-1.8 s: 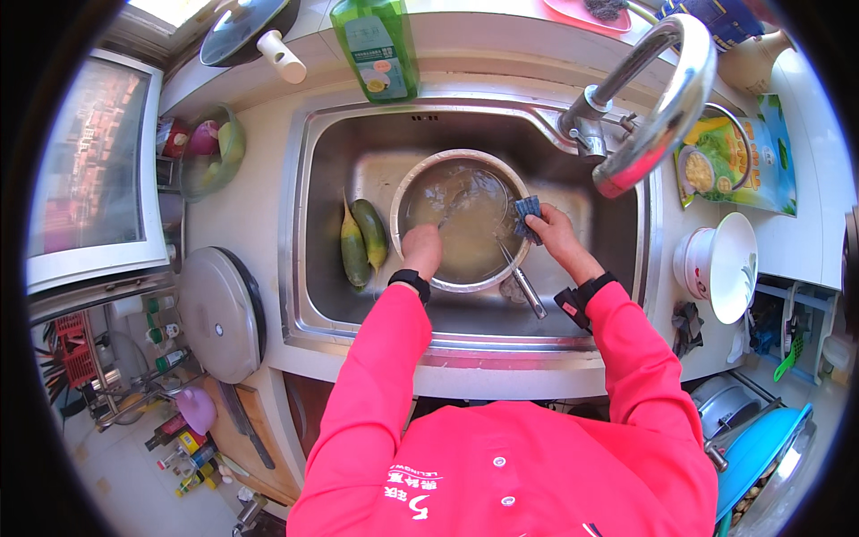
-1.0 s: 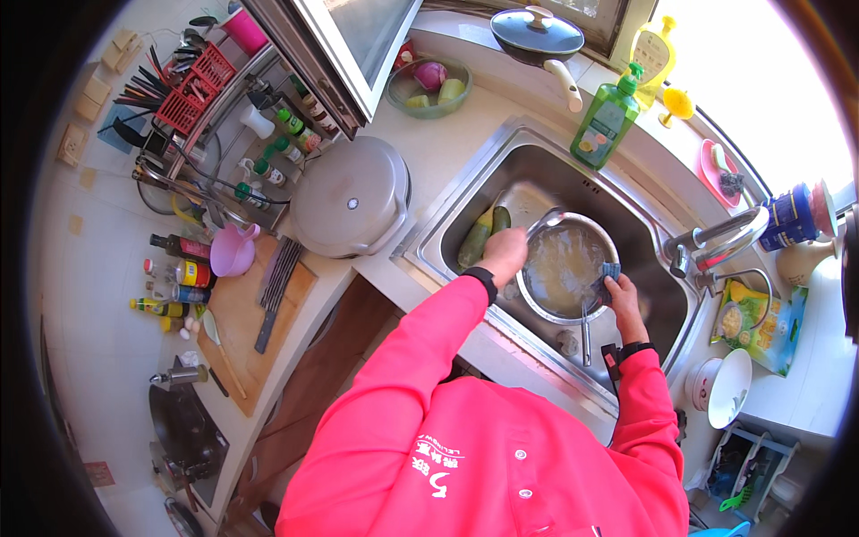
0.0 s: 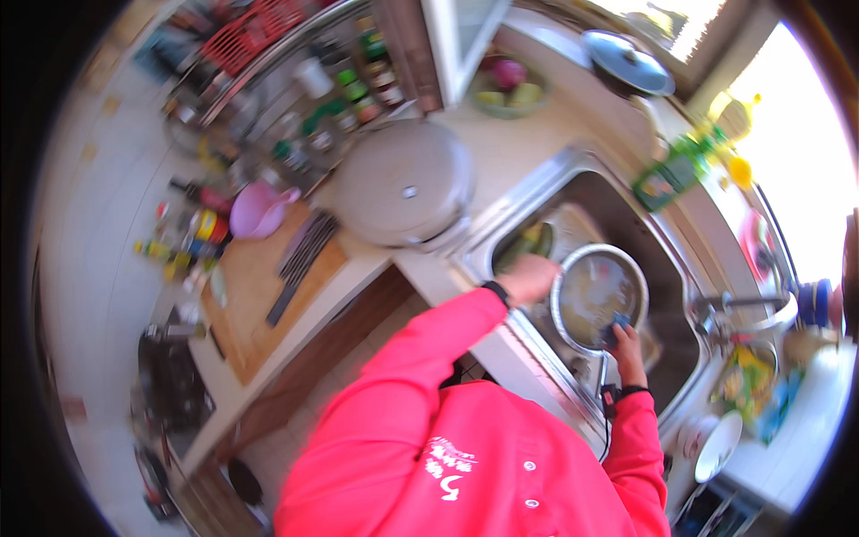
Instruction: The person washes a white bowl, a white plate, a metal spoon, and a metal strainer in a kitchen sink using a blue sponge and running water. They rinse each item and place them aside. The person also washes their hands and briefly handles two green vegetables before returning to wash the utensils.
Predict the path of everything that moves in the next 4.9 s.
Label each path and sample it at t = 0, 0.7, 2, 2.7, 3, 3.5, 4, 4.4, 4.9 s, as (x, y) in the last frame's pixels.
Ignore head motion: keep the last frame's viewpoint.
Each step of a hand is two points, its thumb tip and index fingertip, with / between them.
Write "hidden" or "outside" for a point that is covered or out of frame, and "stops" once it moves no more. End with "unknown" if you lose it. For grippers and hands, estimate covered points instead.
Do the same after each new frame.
metal spoon: (449, 202) (316, 245) (305, 215) (516, 165) stops
blue scouring sponge: (615, 330) (618, 317) (621, 334) (614, 367) (602, 356) (579, 335) (586, 313) (618, 283) (600, 298)
metal wire strainer: (601, 365) (601, 365) (601, 365) (601, 365) (602, 347) (582, 309) (590, 292) (595, 303) (588, 300)
left hand: (548, 272)/(548, 274) (326, 284)/(337, 283) (293, 261)/(310, 266) (504, 174)/(509, 181) (547, 226)/(546, 227) (568, 308)/(565, 319) (559, 299)/(553, 299) (554, 299)/(543, 301) (546, 296)/(536, 296)
right hand: (615, 324)/(611, 322) (618, 310)/(615, 312) (624, 328)/(620, 328) (603, 368)/(609, 372) (585, 366)/(584, 371) (583, 334)/(579, 339) (590, 321)/(590, 317) (616, 294)/(619, 290) (598, 312)/(595, 307)

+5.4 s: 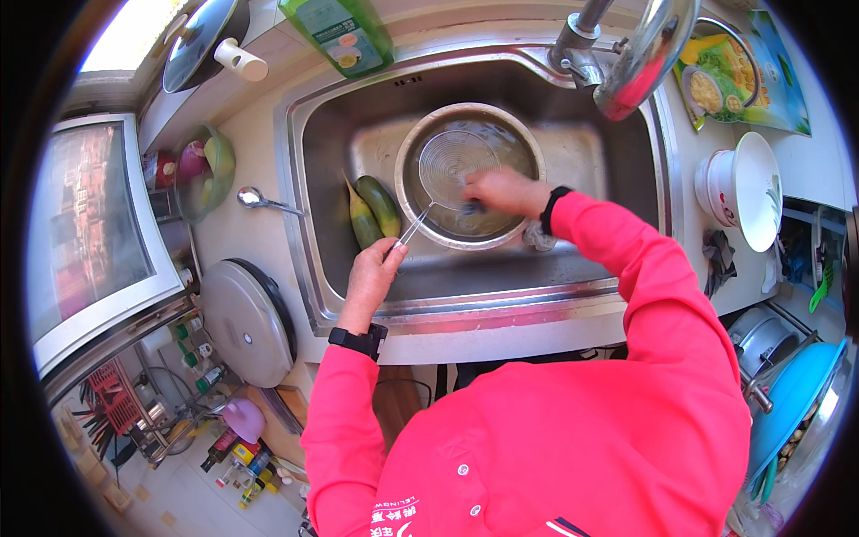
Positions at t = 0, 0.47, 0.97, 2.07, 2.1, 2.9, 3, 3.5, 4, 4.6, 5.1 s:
blue scouring sponge: (471, 207) (459, 170) (512, 118) (577, 185) stops
metal wire strainer: (432, 204) (454, 227) (433, 203) (421, 213) (419, 212) (405, 216) (406, 215) (424, 210) (439, 207) (439, 210) (436, 216)
crumpled white rag: (538, 238) (538, 238) (538, 238) (538, 238) (539, 237) (570, 222) (566, 221) (593, 213) (607, 206) (603, 203) (606, 187)
left hand: (404, 249)/(401, 251) (417, 264)/(411, 263) (404, 255)/(404, 254) (396, 271)/(400, 272) (395, 270)/(399, 271) (395, 265)/(399, 263) (395, 268)/(400, 269) (404, 263)/(407, 264) (416, 261)/(418, 264) (416, 263)/(416, 263) (413, 260)/(410, 263)
right hand: (476, 196)/(469, 195) (465, 165)/(464, 164) (521, 108)/(505, 104) (563, 233)/(554, 217) (558, 240)/(549, 226) (576, 224)/(566, 207) (574, 215)/(563, 207) (590, 189)/(583, 198) (594, 181)/(602, 210) (608, 191)/(597, 183) (619, 176)/(606, 158)

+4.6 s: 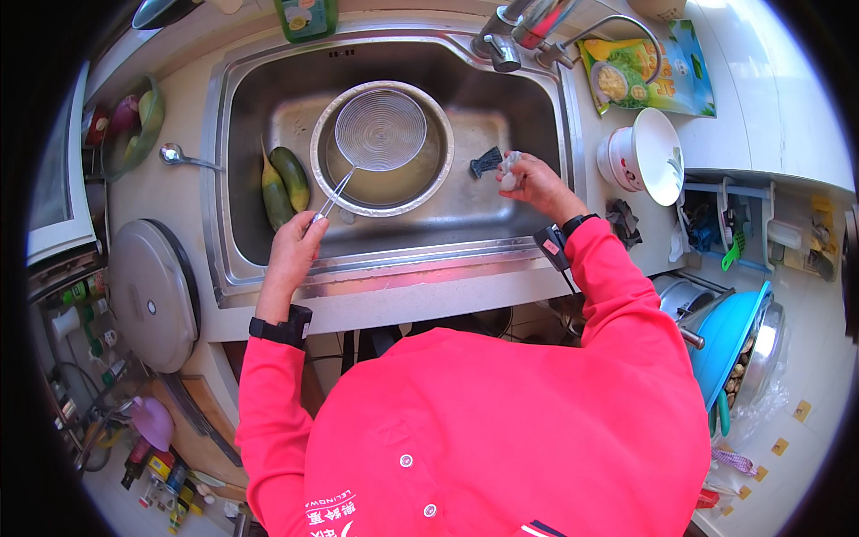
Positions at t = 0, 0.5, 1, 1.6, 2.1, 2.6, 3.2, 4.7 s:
metal wire strainer: (354, 166) (349, 176) (355, 184) (354, 184) (359, 180) (352, 176) (338, 162) (341, 173)
crumpled white rag: (509, 170) (513, 154) (512, 151) (510, 157) (507, 166) (502, 177) (500, 179) (460, 168)
left hand: (326, 221)/(325, 226) (323, 223)/(318, 229) (326, 227)/(320, 234) (327, 225)/(323, 228) (323, 222)/(324, 229) (315, 218)/(318, 231) (306, 225)/(296, 210) (299, 210)/(291, 210)
right hand: (513, 163)/(503, 157) (525, 149)/(513, 134) (539, 132)/(507, 127) (534, 137)/(506, 133) (520, 145)/(498, 147) (504, 163)/(495, 153) (499, 168)/(492, 155) (466, 147)/(452, 140)

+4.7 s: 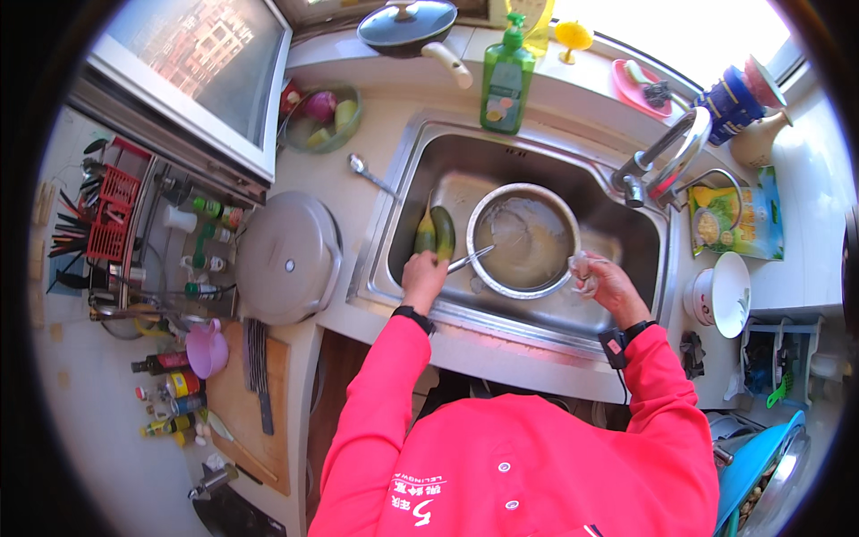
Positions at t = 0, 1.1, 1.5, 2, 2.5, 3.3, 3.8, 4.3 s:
crumpled white rag: (582, 274) (586, 276) (587, 277) (592, 292) (584, 321) (579, 306) (506, 184) (510, 132)
left hand: (444, 262)/(434, 259) (473, 261)/(462, 276) (482, 276)/(467, 272) (477, 281)/(474, 271) (476, 282)/(471, 273) (464, 281)/(463, 270) (479, 152)/(514, 163) (488, 108)/(512, 112)
right hand: (589, 260)/(579, 252) (593, 261)/(583, 252) (596, 263)/(585, 253) (597, 279)/(589, 271) (581, 320)/(579, 308) (580, 308)/(576, 293) (524, 170)/(514, 157) (520, 106)/(521, 105)

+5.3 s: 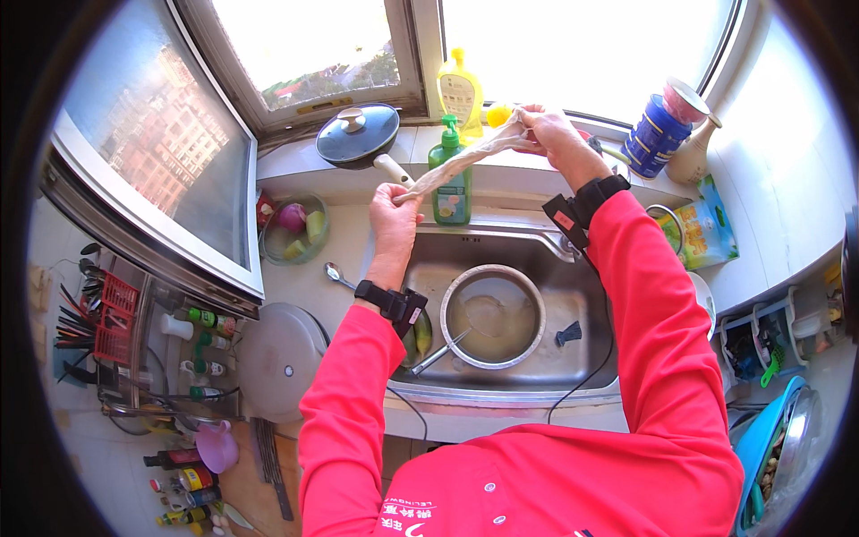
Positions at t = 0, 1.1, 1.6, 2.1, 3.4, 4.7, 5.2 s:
crumpled white rag: (466, 156) (457, 134) (440, 74) (449, 62) (422, 59) hidden hidden
left hand: (419, 191)/(408, 190) (434, 112)/(456, 109) (413, 62)/(442, 61) (427, 52)/(446, 52) (396, 54)/(416, 47) (503, 323)/(530, 310) (482, 327)/(497, 319)
right hand: (520, 108)/(511, 112) (453, 109)/(446, 109) (472, 53)/(450, 35) (462, 54)/(446, 39) (471, 36)/(467, 10) (512, 335)/(511, 306) (495, 352)/(492, 328)

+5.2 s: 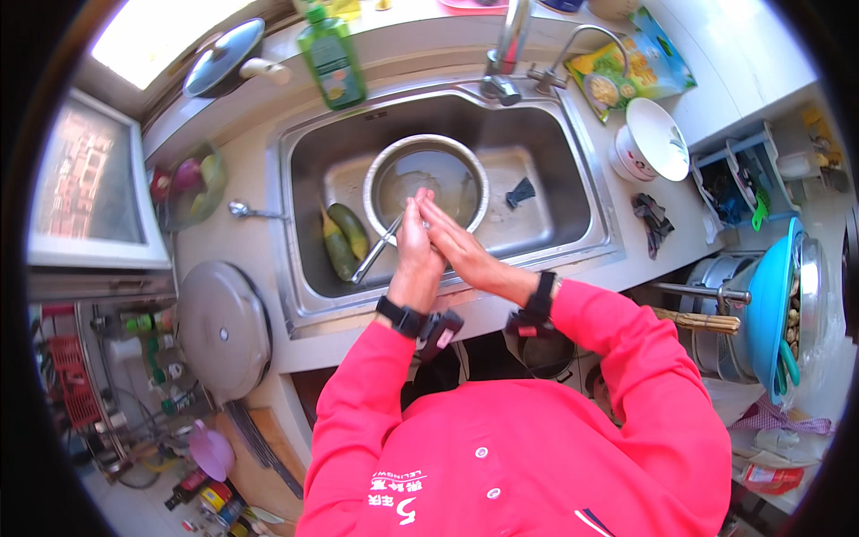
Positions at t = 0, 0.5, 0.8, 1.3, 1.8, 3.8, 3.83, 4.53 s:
crumpled white rag: hidden hidden hidden hidden hidden (557, 214) (567, 223) (632, 377)
left hand: (411, 203)/(428, 190) (436, 189)/(453, 180) (440, 173)/(455, 168) (442, 173)/(460, 165) (466, 188)/(478, 182) (438, 229)/(472, 224) (436, 231)/(475, 226) (545, 328)/(559, 330)
right hand: (432, 225)/(422, 199) (450, 190)/(441, 171) (449, 170)/(435, 156) (458, 174)/(446, 155) (485, 200)/(476, 179) (570, 200)/(544, 197) (585, 211)/(561, 207) (641, 365)/(635, 361)

